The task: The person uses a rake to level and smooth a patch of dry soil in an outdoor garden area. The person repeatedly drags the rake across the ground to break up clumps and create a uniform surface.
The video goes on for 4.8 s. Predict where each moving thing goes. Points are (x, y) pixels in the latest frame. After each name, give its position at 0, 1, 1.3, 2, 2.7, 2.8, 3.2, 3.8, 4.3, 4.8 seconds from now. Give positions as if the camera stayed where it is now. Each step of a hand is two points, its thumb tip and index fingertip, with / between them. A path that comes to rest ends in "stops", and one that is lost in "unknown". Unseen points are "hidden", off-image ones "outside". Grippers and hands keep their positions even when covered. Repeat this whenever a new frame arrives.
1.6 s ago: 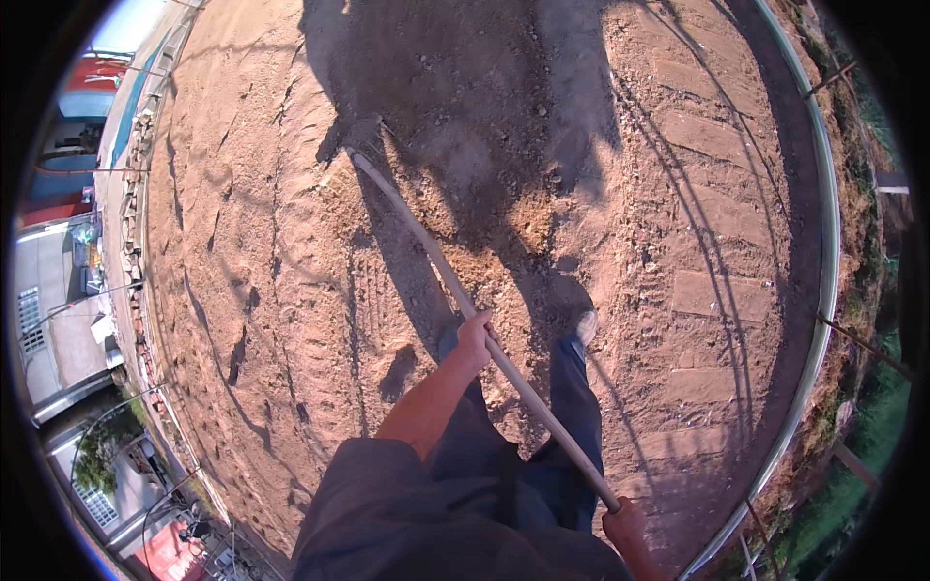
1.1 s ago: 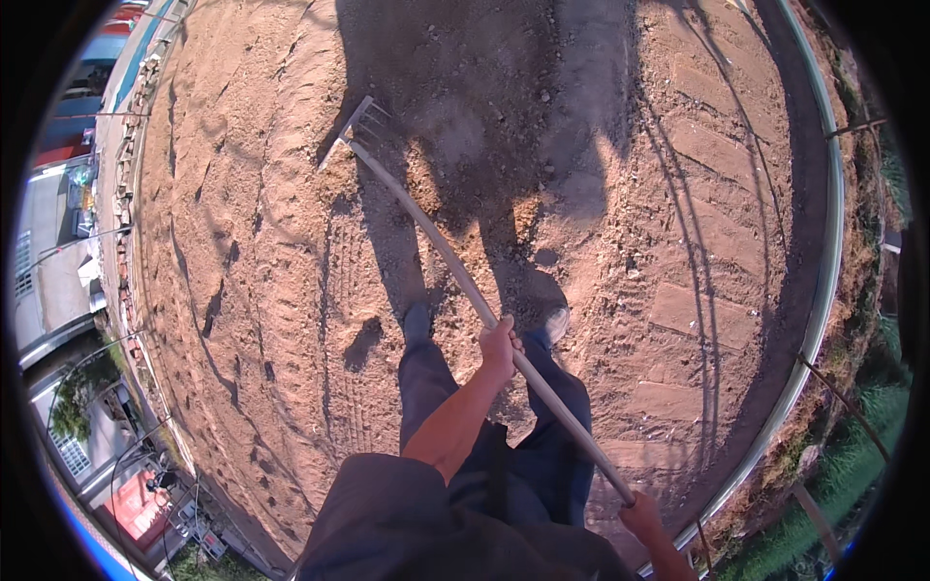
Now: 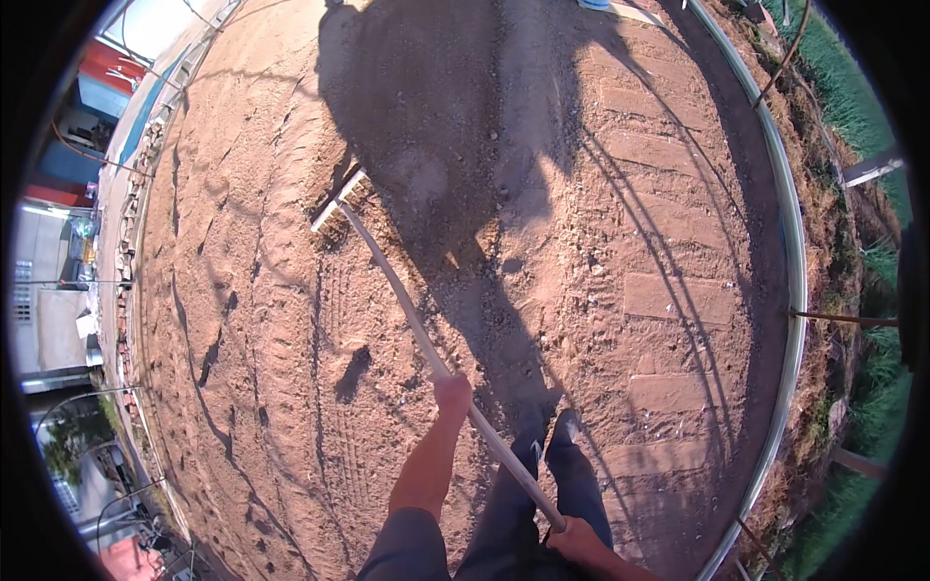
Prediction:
long wooden-handled rake: (418, 334) (522, 441) (459, 406) (493, 467) (531, 507) (514, 500) (410, 469) (492, 534) (508, 551) (512, 461)
left hand: (459, 371)/(449, 381) (619, 527)/(614, 534) (503, 438)/(498, 447) (544, 525)/(533, 526) (585, 572)/(581, 580) (557, 547)/(553, 556) (430, 468)/(431, 475) outside outside (537, 508)/(532, 515)
right hand: (549, 542)/(554, 538) outside (591, 557)/(594, 550) outside outside outside outside outside outside outside

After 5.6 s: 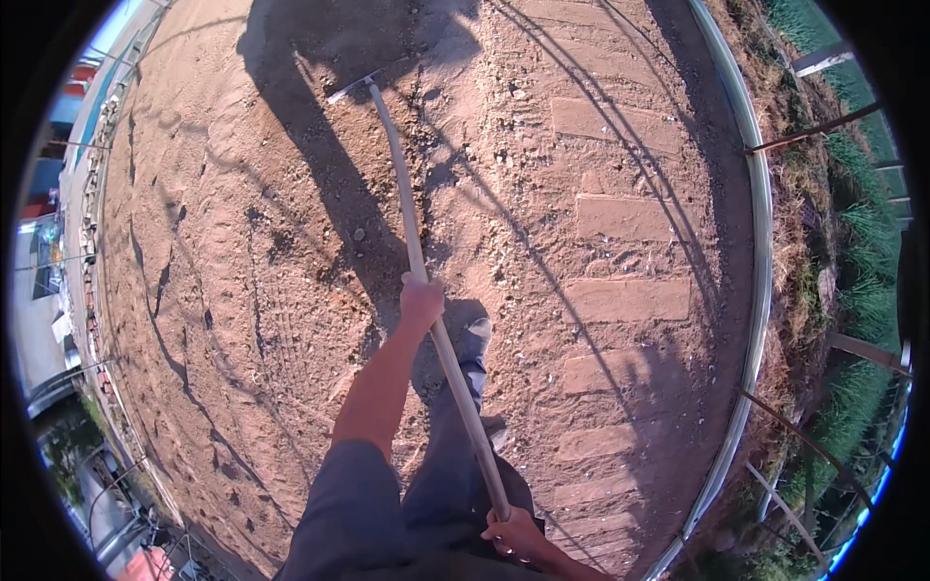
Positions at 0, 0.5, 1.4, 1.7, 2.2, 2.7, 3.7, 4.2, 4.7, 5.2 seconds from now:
long wooden-handled rake: (414, 250) (446, 419) (309, 353) (321, 379) (431, 454) (492, 473) (357, 461) (477, 515) (414, 505) (367, 503)
left hand: (424, 279)/(405, 280) (516, 509)/(515, 510) (343, 360)/(347, 371) (345, 382)/(330, 388) (476, 492)/(463, 497) (578, 553)/(574, 561) (389, 465)/(380, 469) (544, 572)/(542, 574) (473, 534)/(471, 538) (400, 506)/(393, 505)
right hand: (479, 534)/(488, 527) outside (481, 505)/(487, 494) (477, 535)/(482, 525) outside outside (497, 577)/(501, 568) outside outside outside

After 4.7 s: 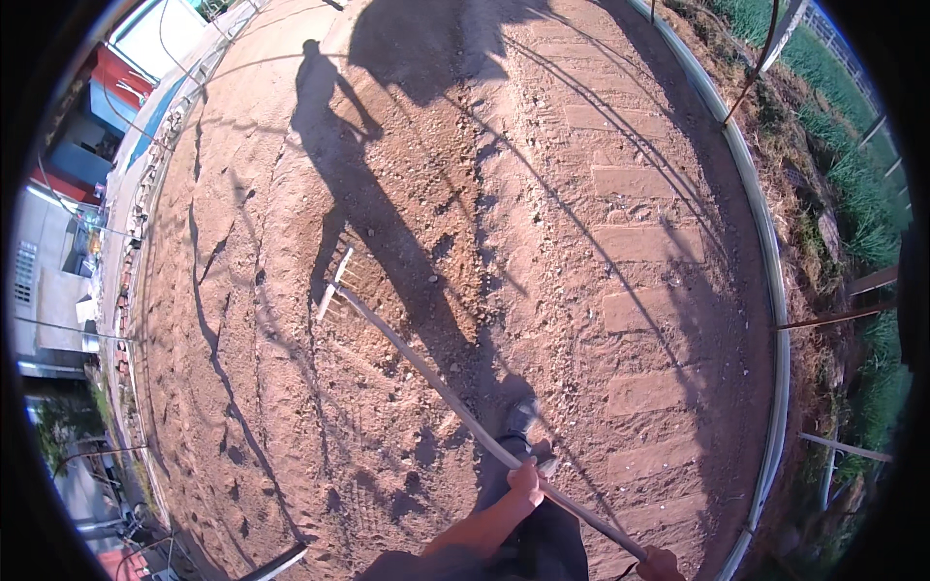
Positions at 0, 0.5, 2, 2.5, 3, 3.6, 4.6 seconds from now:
long wooden-handled rake: (465, 415) (411, 407) (494, 333) (488, 360) (536, 511) (404, 477) (538, 544)
left hand: (534, 456)/(530, 464) (447, 428)/(438, 433) (515, 359)/(513, 366) (513, 369)/(504, 374) (592, 576)/outside (443, 498)/(437, 505) outside
right hand: (639, 564)/(641, 555) (533, 545)/(540, 538) (539, 531)/(545, 527) (535, 564)/(542, 556) outside outside outside

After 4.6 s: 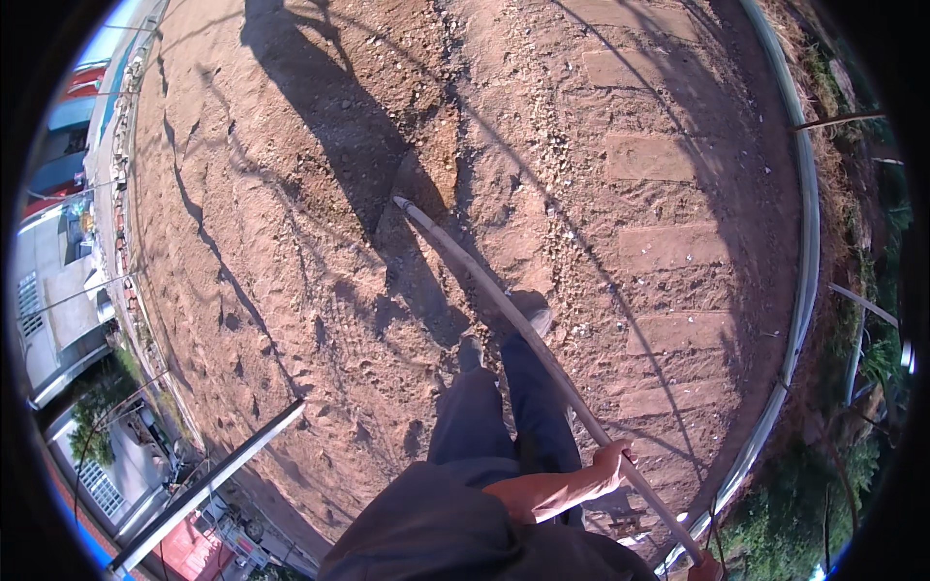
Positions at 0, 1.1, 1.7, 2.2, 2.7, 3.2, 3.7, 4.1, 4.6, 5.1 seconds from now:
long wooden-handled rake: (533, 340) (368, 309) (501, 410) (482, 330) (443, 336) (521, 427) (515, 449) (407, 416) (446, 449) (542, 482)
left hand: (627, 437)/(625, 443) (416, 322)/(403, 330) (560, 469)/(556, 475) (507, 364)/(502, 372) (469, 336)/(455, 339) (556, 476)/(545, 476) (572, 501)/(568, 508) (447, 412)/(447, 419) (475, 445)/(459, 445) (588, 529)/(582, 532)
right hand: (693, 561)/(699, 555) (500, 446)/(506, 434) outside (555, 531)/(559, 526) (506, 515)/(511, 506) outside/(591, 579) (624, 575)/(628, 570) (539, 512)/(544, 503) (560, 561)/(566, 554) outside

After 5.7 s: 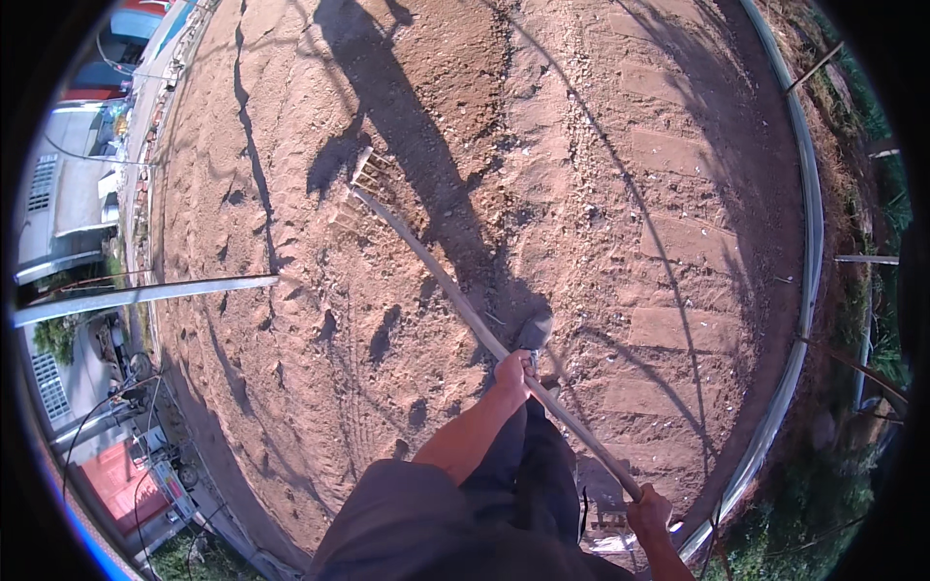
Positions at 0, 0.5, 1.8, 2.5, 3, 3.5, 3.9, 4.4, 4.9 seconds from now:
long wooden-handled rake: (468, 315) (410, 286) (449, 400) (448, 419) (536, 489) (517, 448) (498, 351) (510, 363) (505, 458)
left hand: (531, 353)/(522, 363) (447, 303)/(440, 313) (488, 420)/(484, 428) (486, 445)/(471, 446) (560, 551)/(554, 555) (534, 518)/(528, 523) (527, 391)/(521, 397) (505, 368)/(487, 359) (528, 502)/(514, 499)
right hand: (639, 505)/(644, 499) (522, 443)/(527, 433) (577, 552)/(582, 546) (543, 554)/(549, 548) outside outside (523, 508)/(530, 502) (496, 546)/(506, 541) outside

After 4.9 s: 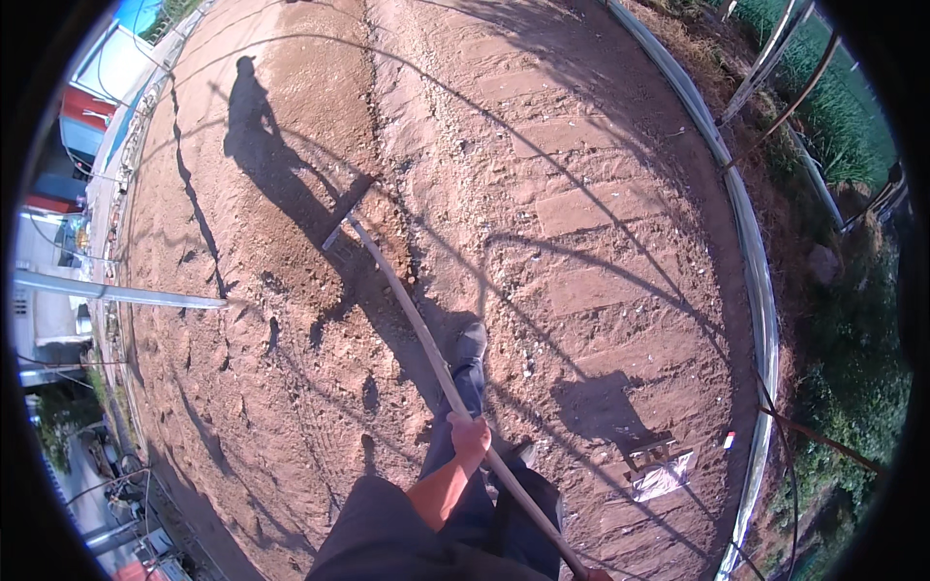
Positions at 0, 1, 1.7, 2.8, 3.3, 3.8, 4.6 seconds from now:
long wooden-handled rake: (436, 360) (407, 372) (418, 438) (412, 452) (331, 442) (461, 507) (440, 520)
left hand: (491, 416)/(473, 418) (451, 394)/(453, 401) (472, 451)/(461, 459) (474, 476)/(470, 483) (367, 442)/(370, 449) (512, 528)/(509, 531) (487, 535)/(486, 542)
right hand: outside (609, 502)/(613, 495) (588, 565)/(593, 555) (597, 559)/(600, 553) (460, 553)/(468, 542) outside outside

